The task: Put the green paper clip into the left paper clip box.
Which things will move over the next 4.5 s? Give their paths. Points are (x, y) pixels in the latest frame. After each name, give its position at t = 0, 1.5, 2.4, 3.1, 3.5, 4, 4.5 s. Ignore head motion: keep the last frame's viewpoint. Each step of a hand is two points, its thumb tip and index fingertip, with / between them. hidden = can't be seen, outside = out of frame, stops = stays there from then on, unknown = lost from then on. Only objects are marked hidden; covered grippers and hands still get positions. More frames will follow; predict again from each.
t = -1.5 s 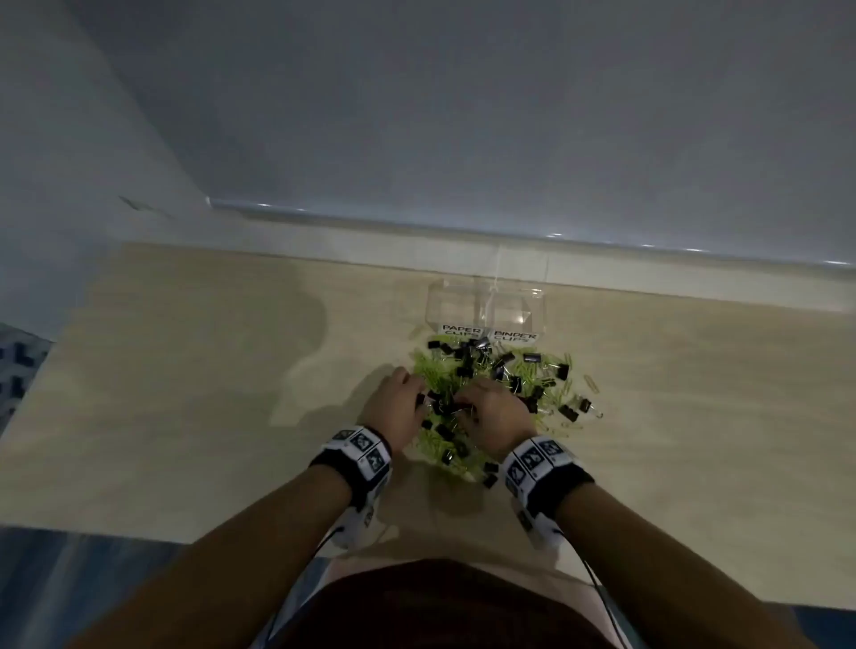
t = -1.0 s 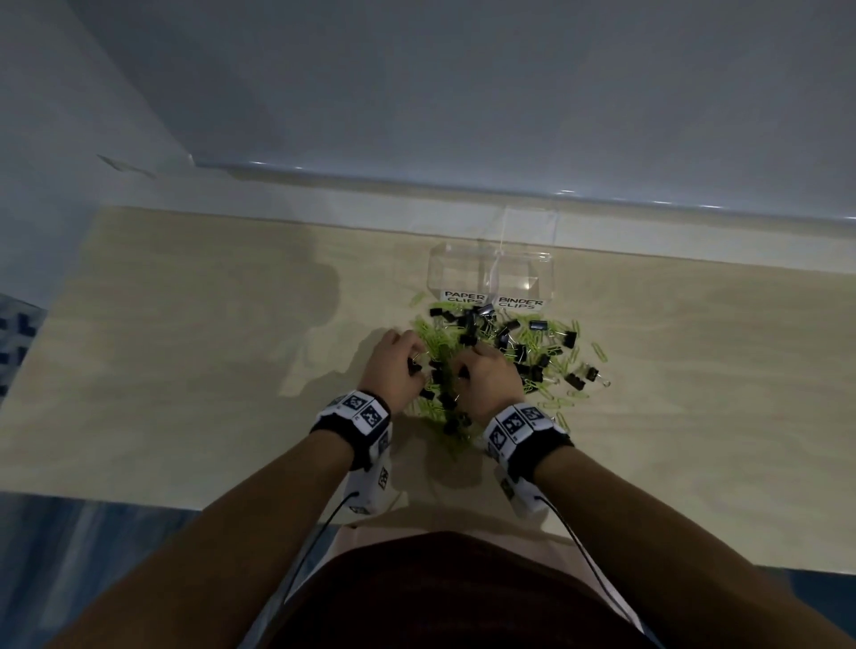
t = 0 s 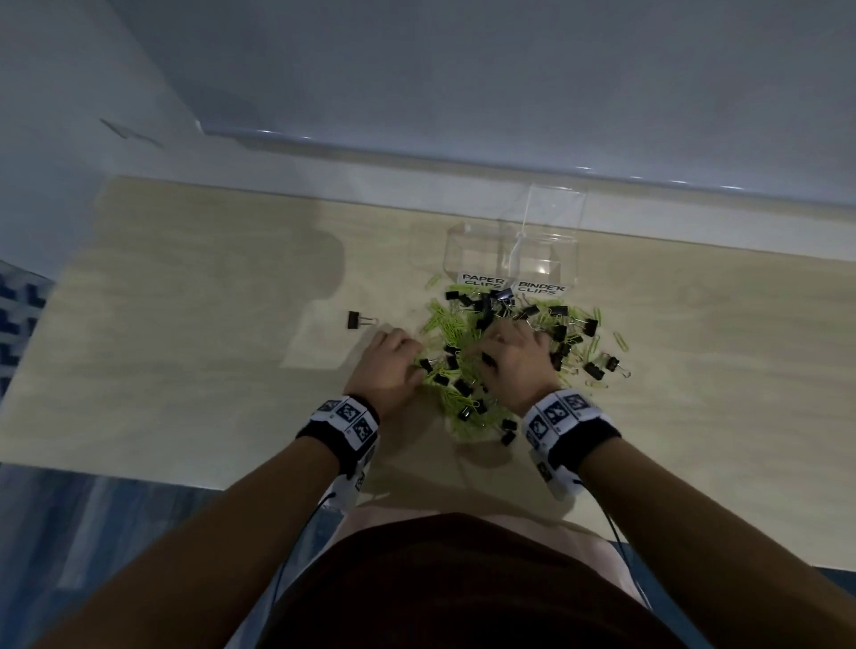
black binder clip: (424, 364) (372, 327) stops
bunch of green paper clips: (452, 325) (441, 332) (498, 234) (484, 265) stops
bunch of green paper clips: hidden hidden hidden (435, 356) (435, 359) (486, 258) (484, 265)
left hand: (422, 369)/(419, 352) (435, 351)/(437, 317) (491, 234)/(491, 227) (430, 405)/(429, 351) (411, 371)/(421, 354) (460, 271)/(466, 262) (442, 337)/(446, 331)
right hand: (479, 362)/(473, 350) (453, 334)/(453, 312) (503, 239)/(505, 232) (461, 353)/(429, 334) (461, 353)/(457, 351) (507, 258)/(511, 259) (499, 322)/(488, 324)

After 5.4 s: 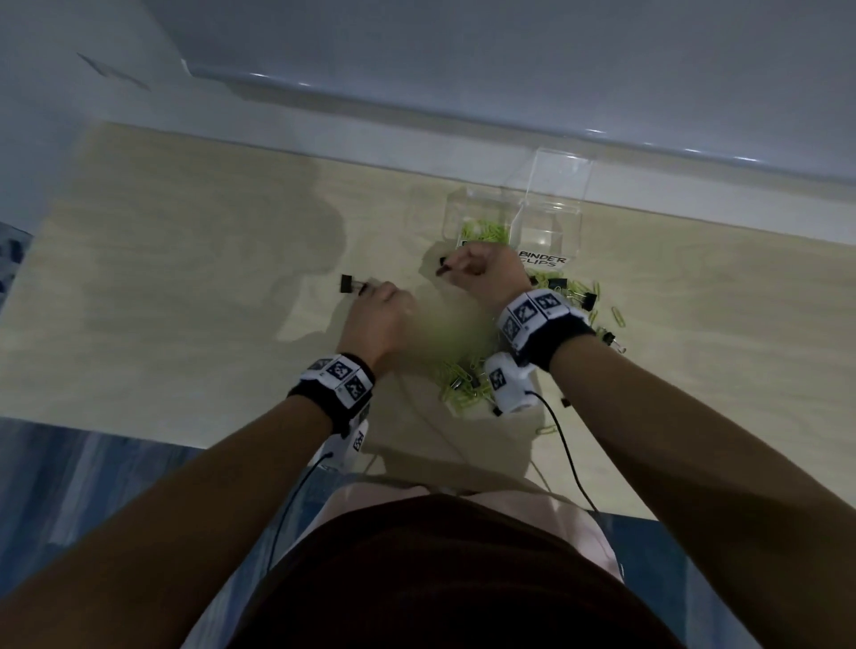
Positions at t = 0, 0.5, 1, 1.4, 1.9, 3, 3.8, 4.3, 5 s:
black binder clip: (443, 266) (416, 254) stops
black binder clip: hidden hidden (405, 301) (387, 299) stops
bunch of green paper clips: hidden hidden hidden hidden (439, 341) (439, 341) (442, 342) (494, 228) (484, 231)
left hand: (410, 320)/(409, 315) (459, 343)/(464, 330) (407, 306)/(417, 292) (454, 393)/(461, 375) (449, 387)/(449, 376) (376, 306)/(380, 288) (432, 337)/(432, 329) (482, 220)/(475, 214) (438, 415)/(424, 343)
right hand: (446, 278)/(448, 269) (478, 369)/(467, 361) (467, 369)/(453, 344) (492, 305)/(494, 301) (578, 328)/(594, 322) (568, 337)/(576, 336) (465, 334)/(454, 327) (517, 207)/(519, 203) (456, 363)/(444, 298)

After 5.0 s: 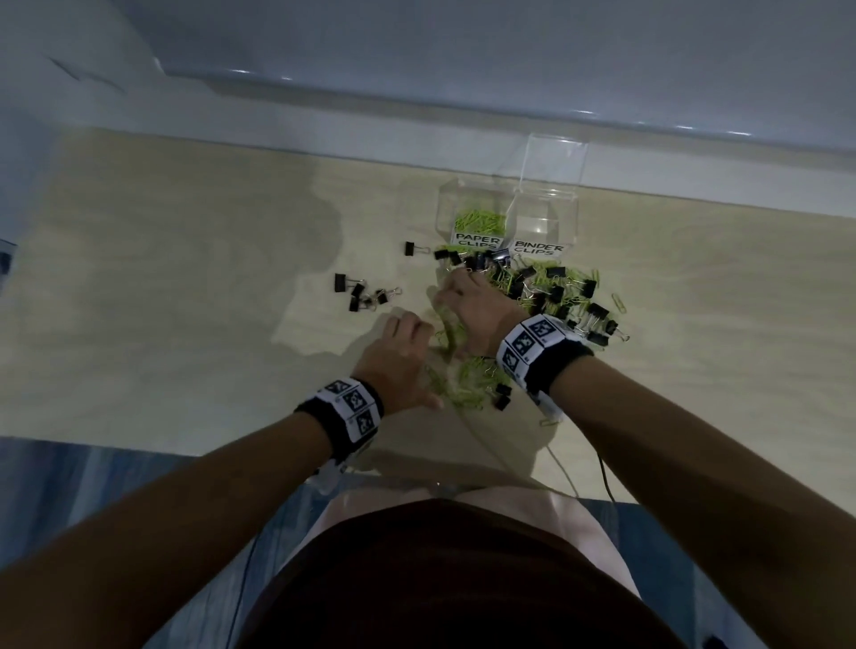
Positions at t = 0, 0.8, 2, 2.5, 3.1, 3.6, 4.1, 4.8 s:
black binder clip: hidden hidden hidden hidden hidden (478, 326) (394, 254) (394, 254)
black binder clip: hidden hidden hidden hidden (510, 361) (525, 358) (524, 357) (541, 362)
bunch of green paper clips: hidden (469, 345) (453, 331) (481, 220) (481, 220) hidden hidden hidden
left hand: (440, 411)/(423, 339) (439, 325)/(442, 323) (431, 337)/(436, 327) (457, 261)/(458, 263) (495, 328)/(502, 318) (481, 335)/(491, 320) (480, 338)/(487, 325) (494, 368)/(487, 352)
right hand: (456, 358)/(440, 292) (489, 254)/(496, 251) (477, 339)/(466, 335) (500, 207)/(499, 192) (503, 376)/(506, 358) (535, 365)/(533, 357) (535, 362)/(525, 350) (572, 360)/(557, 349)

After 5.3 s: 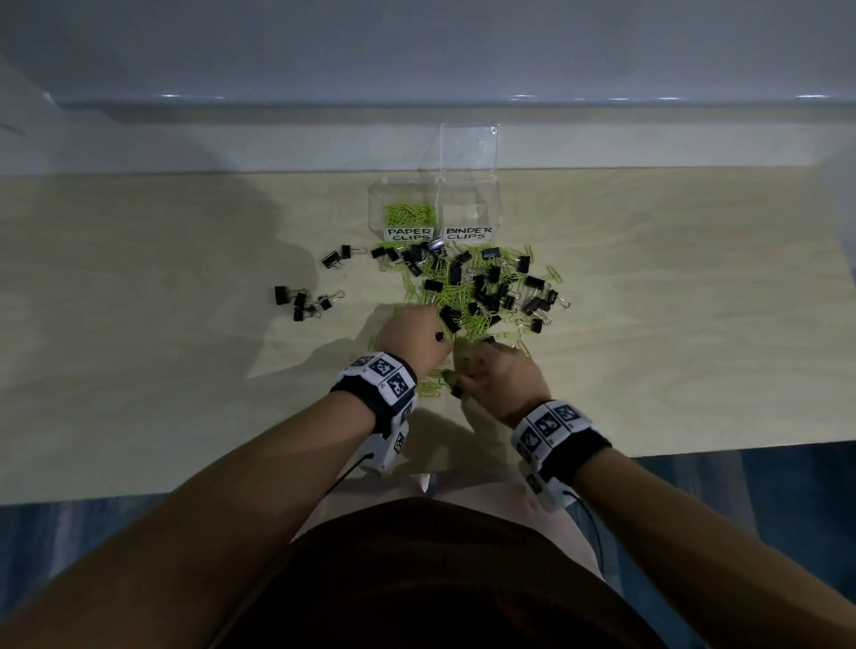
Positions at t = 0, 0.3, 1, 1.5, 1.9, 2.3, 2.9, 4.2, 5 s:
black binder clip: (439, 336) (402, 310) (352, 277) stops
black binder clip: (457, 391) (466, 382) (558, 315) hidden hidden hidden hidden hidden hidden
bunch of green paper clips: hidden hidden (410, 331) (410, 331) (413, 319) (408, 211) (408, 211) hidden hidden
left hand: (444, 336)/(433, 337) (403, 311)/(406, 309) (464, 384)/(477, 377) (381, 348)/(382, 304) (403, 318)/(406, 303) (394, 273)/(399, 267) (399, 267)/(404, 253) (403, 277)/(405, 274) (392, 363)/(408, 320)
right hand: (451, 378)/(468, 371) (455, 376)/(468, 371) (561, 317)/(551, 313) (427, 382)/(429, 334) (433, 339)/(428, 335) (432, 232)/(432, 229) (429, 309)/(408, 299) (416, 181)/(412, 176) (428, 364)/(437, 316)

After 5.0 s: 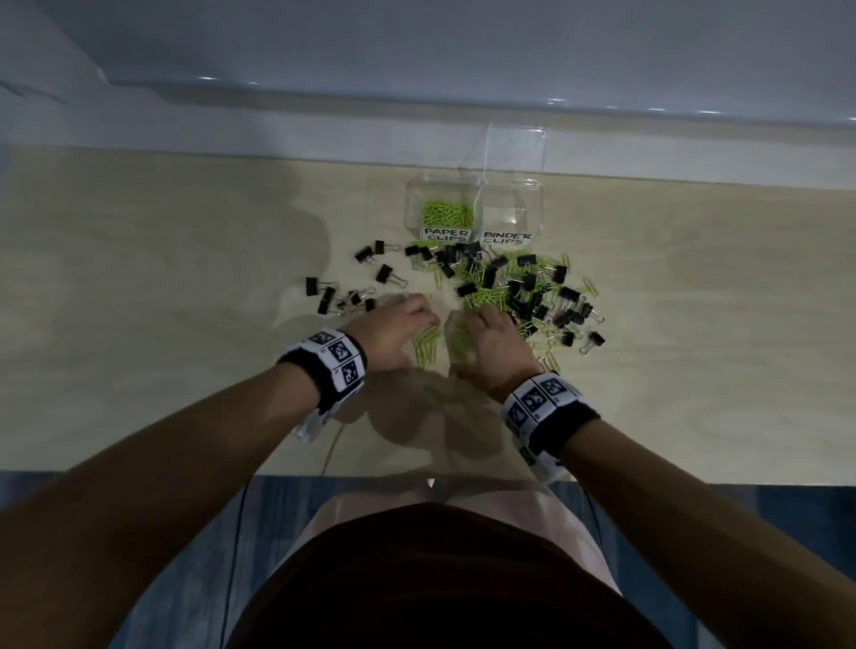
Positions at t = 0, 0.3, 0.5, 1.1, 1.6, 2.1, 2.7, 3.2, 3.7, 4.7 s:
bunch of green paper clips: (429, 344) (445, 341) (449, 338) (464, 177) (447, 214) hidden hidden hidden hidden hidden
left hand: (418, 365)/(437, 322) (437, 345)/(439, 334) (437, 342)/(437, 335) (438, 222)/(438, 223) (413, 221)/(410, 223) (396, 255)/(400, 240) (427, 259)/(427, 255) (389, 258)/(396, 249) (441, 283)/(445, 266) (447, 277)/(454, 258)
right hand: (455, 369)/(467, 320) (471, 345)/(459, 333) (472, 343)/(463, 331) (465, 183)/(468, 177) (457, 257)/(449, 256) (439, 279)/(445, 280) (475, 291)/(470, 281) (503, 264)/(498, 250) (467, 272)/(478, 262) (470, 270)/(473, 260)

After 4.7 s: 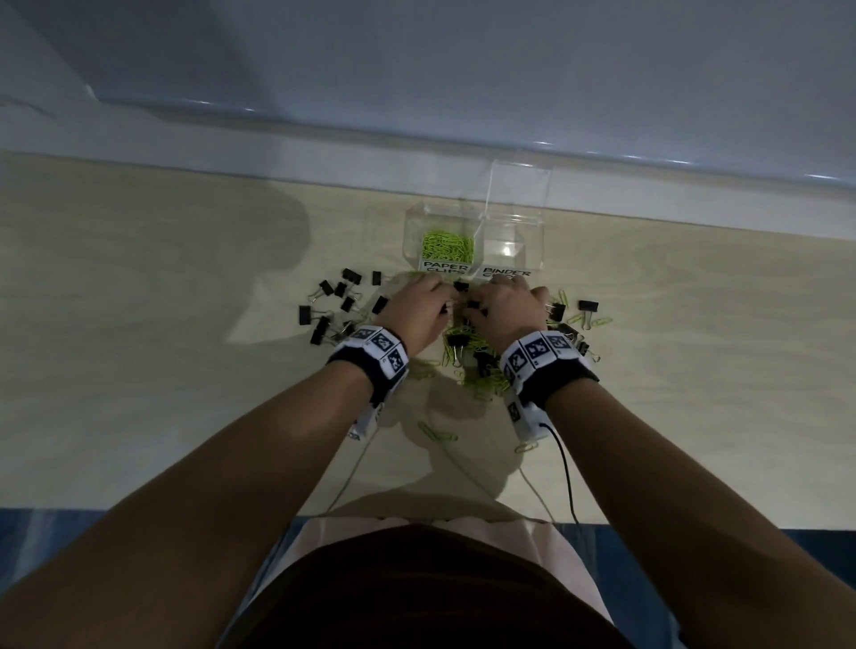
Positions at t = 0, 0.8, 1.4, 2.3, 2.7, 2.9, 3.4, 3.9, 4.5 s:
bunch of green paper clips: hidden hidden hidden hidden (440, 345) (440, 345) (442, 351) (441, 356) (467, 311)
left hand: (445, 311)/(453, 292) (443, 302)/(463, 279) (415, 327)/(426, 302) (465, 345)/(455, 328) (389, 326)/(395, 303) (391, 303)/(402, 275) (427, 343)/(431, 318) (426, 368)/(427, 337) (426, 333)/(425, 331)
right hand: (469, 305)/(471, 293) (480, 311)/(483, 317) (469, 300)/(476, 306) (484, 339)/(475, 312) (530, 333)/(523, 327) (569, 331)/(565, 323) (449, 311)/(439, 288) (454, 373)/(437, 327) (477, 319)/(477, 315)

